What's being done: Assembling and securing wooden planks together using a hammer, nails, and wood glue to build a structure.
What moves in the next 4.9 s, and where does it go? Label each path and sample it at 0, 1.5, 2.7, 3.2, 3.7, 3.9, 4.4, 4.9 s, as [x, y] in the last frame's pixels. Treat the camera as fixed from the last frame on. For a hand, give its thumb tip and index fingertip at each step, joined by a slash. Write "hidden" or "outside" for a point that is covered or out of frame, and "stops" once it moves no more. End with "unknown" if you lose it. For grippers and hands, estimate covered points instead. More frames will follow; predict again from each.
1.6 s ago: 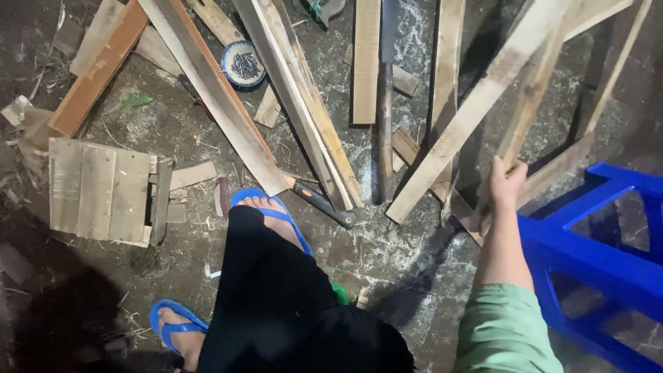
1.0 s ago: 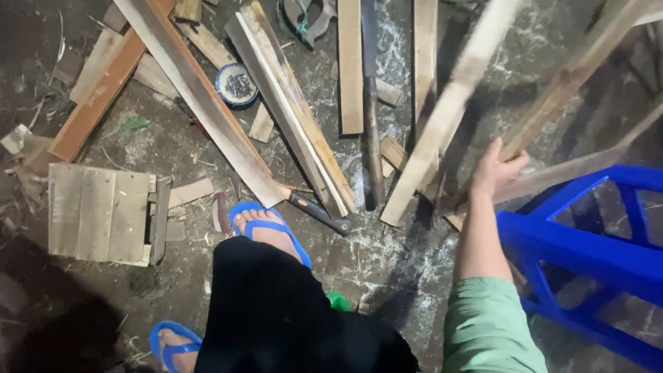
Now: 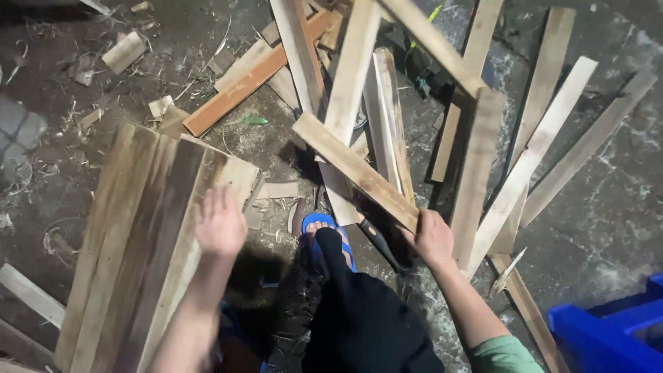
rectangular wooden frame: [404, 114] [307, 91] [229, 109] [236, 101] [224, 102] [227, 90] [191, 119] [227, 103]
panel of joined wooden planks: [150, 249] [158, 268] [147, 278] stops
left hand: [238, 212]/[229, 186] [248, 211]/[248, 205] [255, 221]/[253, 215] [258, 220]/[255, 214] [256, 219]/[255, 214] [285, 230]/[262, 210] [230, 185]/[233, 184] [239, 180]/[234, 177]
right hand: [401, 230]/[420, 209] [307, 172]/[328, 151] [222, 150]/[240, 149] [237, 167]/[250, 154] [238, 173]/[254, 147] [262, 147]/[244, 118] [269, 126]/[239, 122] [287, 106]/[252, 106]

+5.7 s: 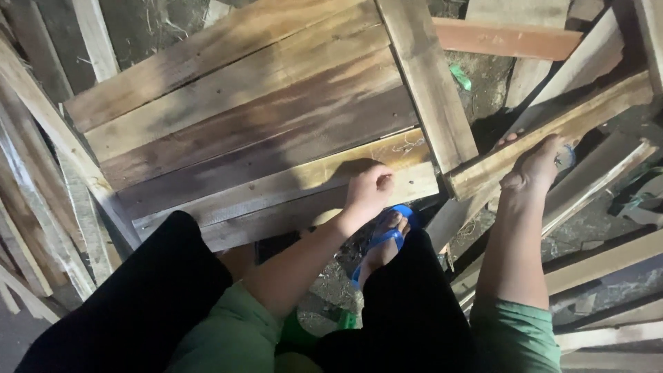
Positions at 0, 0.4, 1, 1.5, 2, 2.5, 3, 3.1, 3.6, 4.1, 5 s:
rectangular wooden frame: [528, 62] [525, 85] [554, 87] outside [496, 141] [424, 111] [422, 130] [438, 117] [477, 144] [498, 134] [394, 92]
long pale wooden plank: [549, 93] [549, 93] [549, 93] [549, 93] [549, 93] [549, 93] [549, 93] [549, 93] [549, 93] [580, 144] [634, 231]
left hand: [388, 182]/[390, 173] [386, 186]/[388, 179] [385, 184]/[388, 174] [537, 193]/[590, 105] [382, 138]/[377, 110] [287, 173]/[344, 154] [324, 168]/[365, 158] [322, 165]/[362, 148] [353, 161]/[387, 156] [417, 131]/[409, 130] [246, 134]/[293, 144]
right hand: [564, 137]/[535, 131] [558, 137]/[525, 129] [617, 136]/[576, 120] [583, 161]/[537, 156] [442, 171]/[384, 196] [411, 209]/[371, 251] [403, 262]/[399, 260] [435, 276]/[435, 271] [402, 292]/[413, 288] [427, 307]/[433, 310] [497, 262]/[525, 253]

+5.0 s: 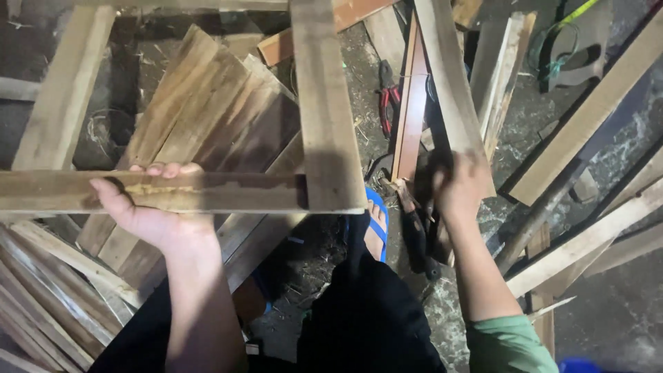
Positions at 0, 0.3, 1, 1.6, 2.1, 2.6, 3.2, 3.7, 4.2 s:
rectangular wooden frame: [192, 104] [149, 91] [183, 76] [205, 60] [230, 71] [229, 75] [238, 71] [235, 66] [217, 50]
red-handled pliers: [388, 98] [388, 98] [443, 125] [401, 191] [382, 204] [376, 201] [368, 184] [373, 191] [444, 178]
long pale wooden plank: [451, 83] [420, 75] stops
left hand: [96, 183]/[133, 173] [69, 185]/[98, 163] [157, 133]/[176, 120] [180, 80]/[193, 74] [218, 70]/[213, 58] [204, 71]/[206, 63] [218, 70]/[220, 61] [199, 69]/[216, 69] [149, 39]/[187, 56]
right hand: [441, 173]/[455, 152] [385, 127]/[386, 128] [423, 165]/[427, 126] [411, 259]/[402, 244] [404, 242]/[401, 225] [401, 238]/[395, 219] [394, 199]/[403, 184] [393, 208]/[398, 188] [439, 201]/[450, 200]

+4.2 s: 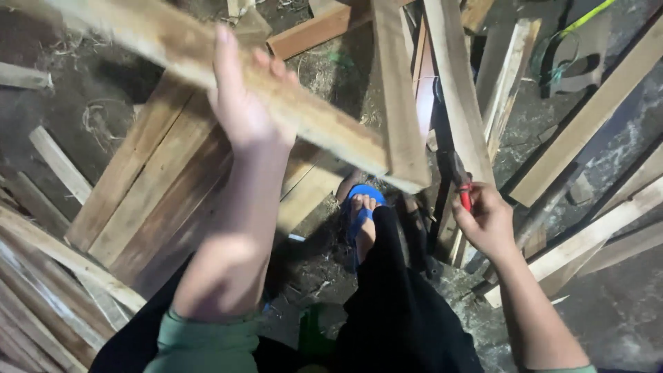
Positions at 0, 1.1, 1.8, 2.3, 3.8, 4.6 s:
rectangular wooden frame: [280, 52] [379, 106] [335, 260] [307, 241] [302, 147] [139, 224]
red-handled pliers: [463, 184] [431, 205] stops
left hand: [221, 37]/[246, 56] outside outside/[364, 233] [388, 309]/[298, 269] [138, 236]/[118, 224] [65, 240]/[42, 232]
right hand: [458, 206]/[469, 205] [491, 183]/[489, 148] [523, 205]/[494, 186] [503, 184]/[475, 160] [529, 88]/[531, 70] [224, 259]/[216, 126]

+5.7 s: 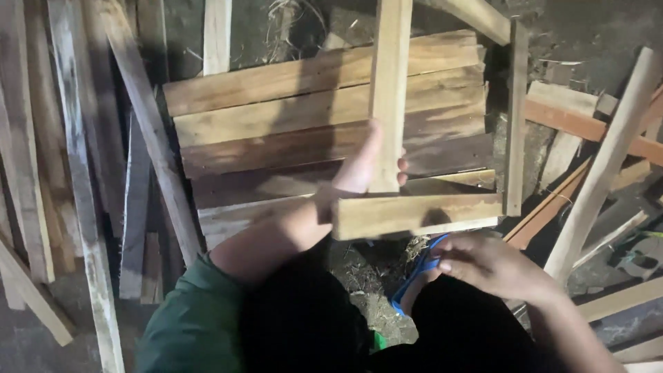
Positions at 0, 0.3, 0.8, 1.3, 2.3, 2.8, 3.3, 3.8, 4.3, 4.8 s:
rectangular wooden frame: [445, 114] [472, 112] [636, 169] [648, 154] [613, 160] [629, 176] [567, 187] [461, 131] [419, 119] [407, 128]
left hand: [367, 121]/[402, 149] [445, 117]/[457, 118] outside/[656, 229] outside [582, 82]/[577, 80] [569, 19]/outside outside/[479, 11] [355, 112]/[338, 52] [316, 135]/[327, 160] [308, 163]/[311, 172]
right hand: [441, 266]/[435, 266] [385, 259]/[400, 218] outside outside outside outside outside [547, 264]/[575, 264] [496, 232]/[493, 230] [477, 299]/[481, 301]

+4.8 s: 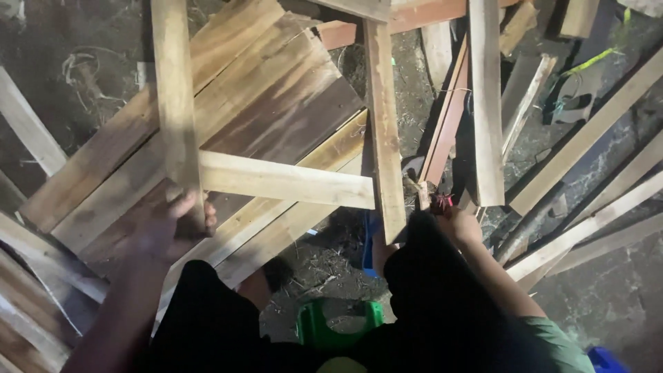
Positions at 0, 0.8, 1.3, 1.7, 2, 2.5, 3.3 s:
rectangular wooden frame: [280, 98] [295, 102] [282, 96] [260, 105] [259, 97] [248, 107] [244, 105]
claw hammer with black grip: [422, 194] [431, 194] [481, 190] [387, 147] [223, 202] [241, 202] [208, 207]
left hand: [192, 191]/[204, 195] [213, 210]/[228, 202] [228, 210]/[236, 200] [232, 211]/[237, 207] [239, 213]/[235, 208] [232, 223]/[231, 218] [234, 224]/[239, 218]
right hand: [440, 217]/[445, 216] [430, 201]/[438, 202] [508, 206]/[507, 206] [432, 169]/[434, 161] [282, 198]/[286, 185] [290, 196]/[286, 174] [292, 193]/[284, 180]

